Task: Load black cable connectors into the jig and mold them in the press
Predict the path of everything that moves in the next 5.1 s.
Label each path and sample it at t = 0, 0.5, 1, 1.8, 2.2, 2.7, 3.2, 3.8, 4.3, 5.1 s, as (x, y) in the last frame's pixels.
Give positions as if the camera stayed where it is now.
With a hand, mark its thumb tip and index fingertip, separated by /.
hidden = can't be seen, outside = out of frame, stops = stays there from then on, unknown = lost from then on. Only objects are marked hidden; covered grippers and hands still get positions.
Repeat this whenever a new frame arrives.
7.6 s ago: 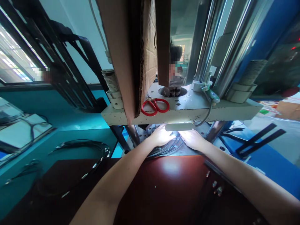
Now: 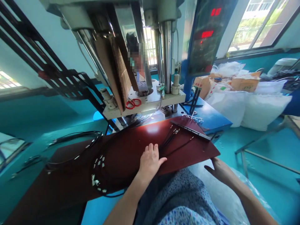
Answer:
dark metal jig bar: (190, 130) (190, 130) (190, 130) (190, 130) (184, 132) (173, 139) (169, 140) (171, 139) (170, 140) (169, 142)
bundle of black cables with connectors: (151, 160) (153, 164) (160, 177) (163, 166) (162, 169) (164, 168) (163, 168) stops
left hand: (164, 157)/(157, 146) (169, 158)/(166, 160) (173, 166)/(174, 167) (174, 147)/(175, 151) (173, 147)/(172, 152) (180, 152)/(175, 155) (179, 153)/(175, 157) (178, 148)/(175, 154) (173, 146)/(172, 152) (171, 147)/(169, 152)
right hand: (206, 164)/(204, 156) (184, 170)/(175, 156) (167, 155)/(158, 151) (183, 136)/(179, 128) (189, 144)/(190, 143) (176, 140)/(172, 145) (173, 142)/(172, 148) (175, 141)/(172, 136) (174, 142)/(171, 136) (173, 144)/(169, 138)

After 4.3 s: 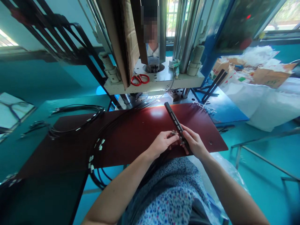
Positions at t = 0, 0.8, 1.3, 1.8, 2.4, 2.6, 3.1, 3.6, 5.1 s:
bundle of black cables with connectors: (164, 150) (163, 151) (162, 153) (164, 153) (164, 155) (162, 155) stops
left hand: (180, 135)/(178, 140) (178, 135)/(175, 139) (179, 136)/(175, 140) (175, 130)/(173, 134) (175, 129)/(172, 133) (173, 125)/(168, 129) (173, 127)/(167, 130) (160, 123)/(163, 128) (162, 119)/(160, 123)
right hand: (182, 131)/(178, 123) (181, 132)/(176, 125) (179, 133)/(174, 126) (182, 132)/(178, 125) (180, 132)/(176, 125) stops

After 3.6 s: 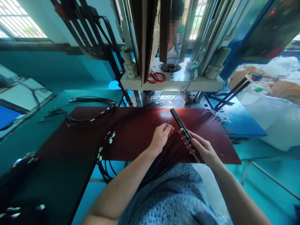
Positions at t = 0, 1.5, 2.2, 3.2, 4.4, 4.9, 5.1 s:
dark metal jig bar: (186, 134) (187, 137) (187, 138) (185, 143) stops
bundle of black cables with connectors: (166, 158) (167, 159) (168, 159) (167, 151) stops
left hand: (172, 126)/(174, 131) (175, 122)/(171, 126) (176, 127)/(173, 132) (163, 110)/(157, 102) (160, 110)/(158, 102) stops
right hand: (191, 139)/(186, 131) (190, 139)/(185, 131) (189, 139)/(183, 132) (173, 82)/(171, 85) (209, 112)/(217, 111) unknown

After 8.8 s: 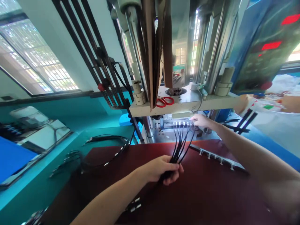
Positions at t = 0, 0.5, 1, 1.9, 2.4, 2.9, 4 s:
bundle of black cables with connectors: (172, 166) (173, 156) (174, 163) (174, 159) (175, 160) (175, 158) (174, 155)
left hand: (179, 167)/(180, 172) (180, 140)/(181, 144) (174, 128)/(173, 125) (161, 117)/(163, 118) (162, 118)/(163, 118) unknown

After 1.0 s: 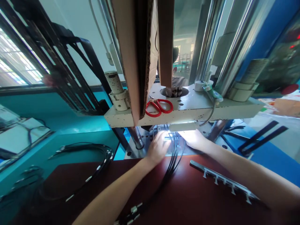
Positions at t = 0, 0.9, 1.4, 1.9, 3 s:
left hand: (170, 141)/(170, 135) (155, 123)/(157, 124) (156, 124)/(158, 123) unknown

